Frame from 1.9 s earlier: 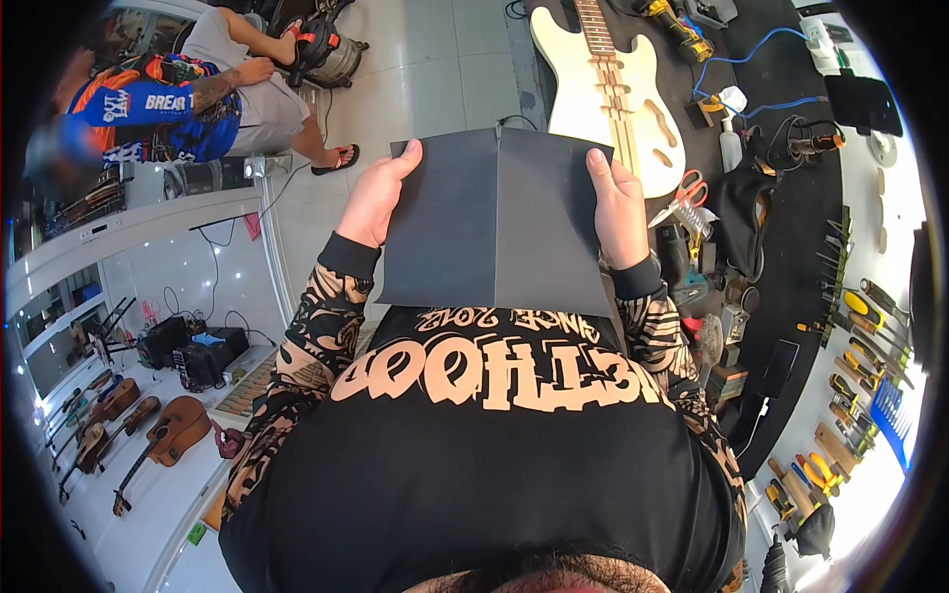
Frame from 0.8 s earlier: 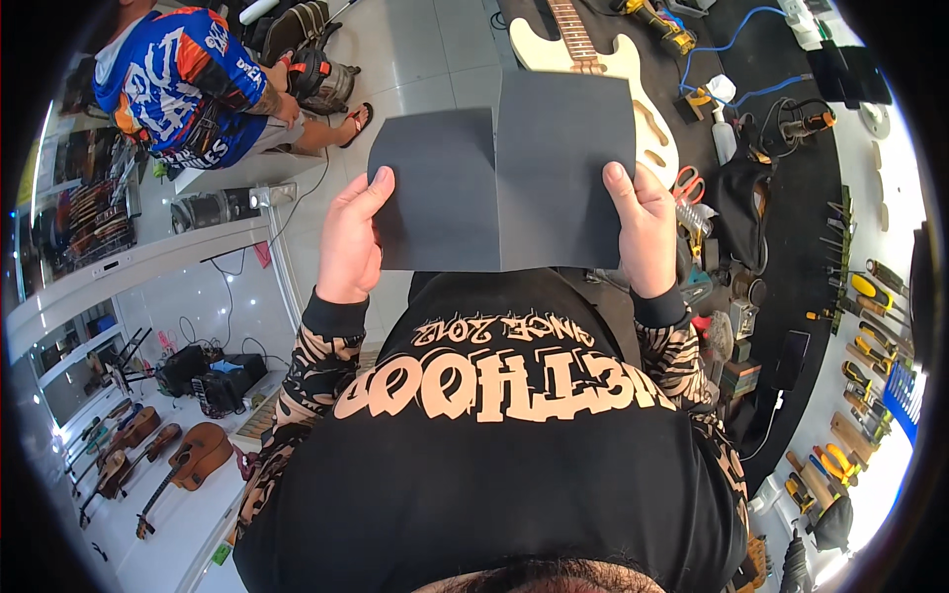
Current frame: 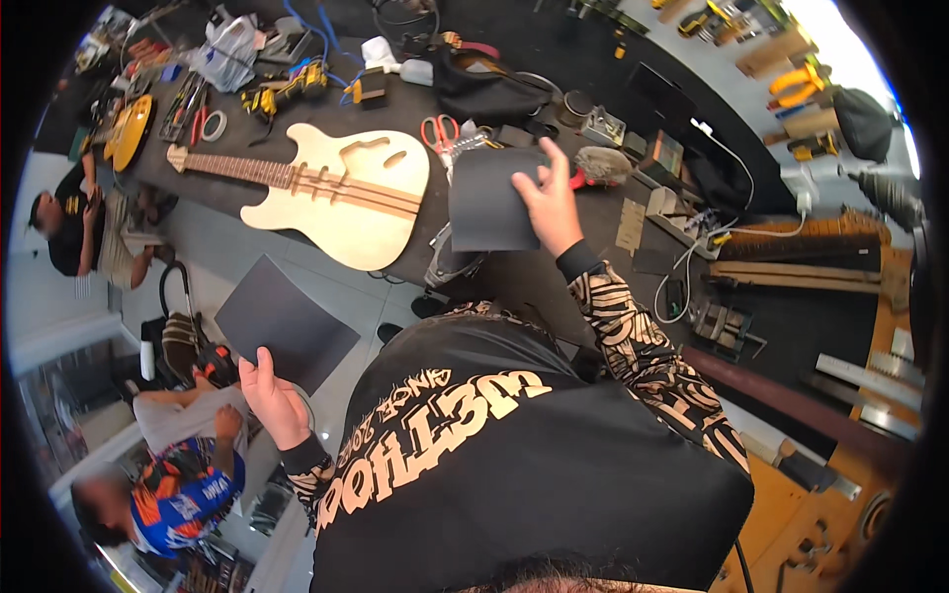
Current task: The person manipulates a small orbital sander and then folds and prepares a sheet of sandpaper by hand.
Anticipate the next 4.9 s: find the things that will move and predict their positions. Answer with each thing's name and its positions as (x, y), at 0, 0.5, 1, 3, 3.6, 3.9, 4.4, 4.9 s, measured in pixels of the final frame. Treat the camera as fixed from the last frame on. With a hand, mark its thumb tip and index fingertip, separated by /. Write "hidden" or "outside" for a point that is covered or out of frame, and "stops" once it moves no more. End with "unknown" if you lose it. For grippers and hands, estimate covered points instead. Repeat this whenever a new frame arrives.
dark gray sandpaper half-sheet: (286, 326) (319, 291) (258, 314) (283, 336) (282, 341) (288, 341) (297, 340) (304, 346)
dark gray sandpaper half-sheet: (497, 199) (599, 161) (582, 170) stops
left hand: (261, 350)/(258, 335) (295, 311)/(287, 292) (214, 370)/(205, 341) (232, 340)/(242, 341) (233, 345)/(243, 344) (238, 346)/(245, 343) (244, 347)/(250, 346) (253, 361)/(254, 362)
right hand: (515, 178)/(537, 143) (614, 149)/(639, 131) (254, 295)/(249, 263) (263, 304)/(265, 270) unknown

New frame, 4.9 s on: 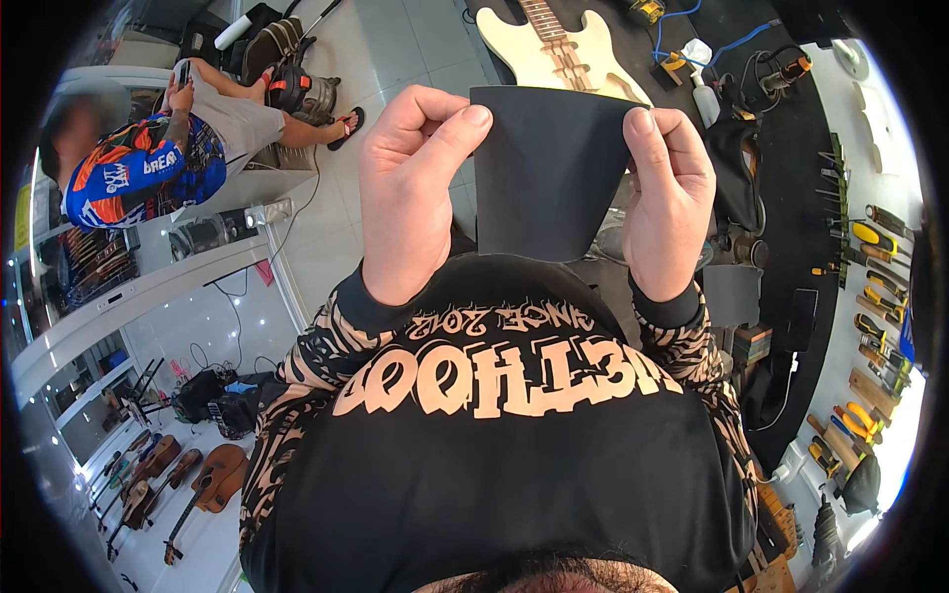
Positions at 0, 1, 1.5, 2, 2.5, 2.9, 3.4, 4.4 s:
dark gray sandpaper half-sheet: (549, 172) (540, 192) (538, 198) (543, 205) (538, 208) (534, 210) (519, 216) (505, 213)
left hand: (478, 116)/(476, 119) (463, 254)/(493, 252) (489, 147)/(482, 118) (488, 160)/(483, 122) (482, 156)/(479, 127) (477, 163)/(482, 118) (468, 177)/(480, 107) (447, 235)/(433, 215)
right hand: (632, 111)/(622, 125) (568, 152)/(571, 92) (574, 160)/(581, 106) (573, 162)/(583, 110) (568, 161)/(575, 111) (595, 139)/(582, 147) (543, 164)/(551, 171) (580, 222)/(592, 213)

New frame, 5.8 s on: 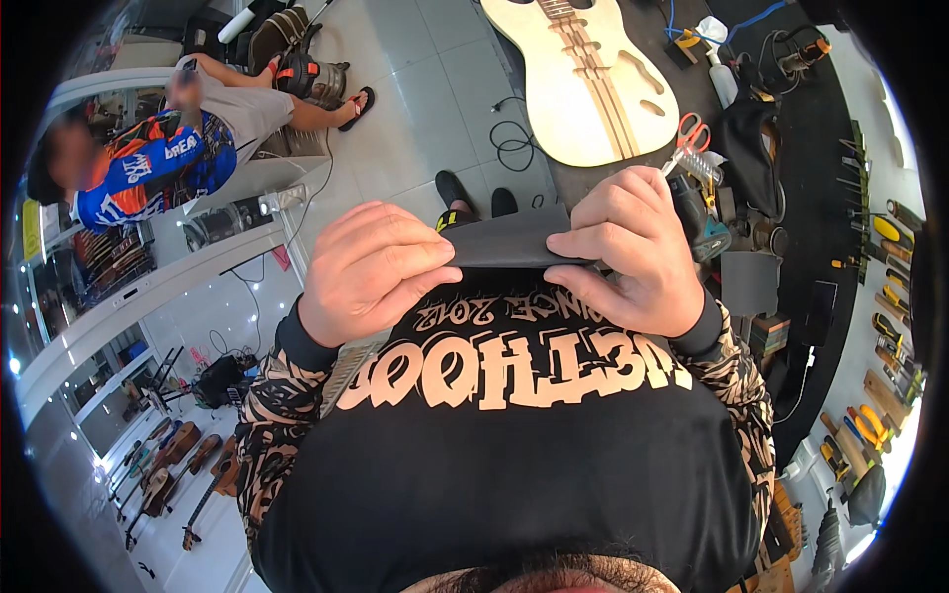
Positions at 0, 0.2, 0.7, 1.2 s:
left hand: (452, 274)/(448, 247) (446, 284)/(441, 261) (471, 282)/(468, 260) (483, 263)/(481, 252)
right hand: (557, 274)/(565, 246) (558, 275)/(567, 261) (560, 274)/(568, 267) (549, 263)/(554, 249)

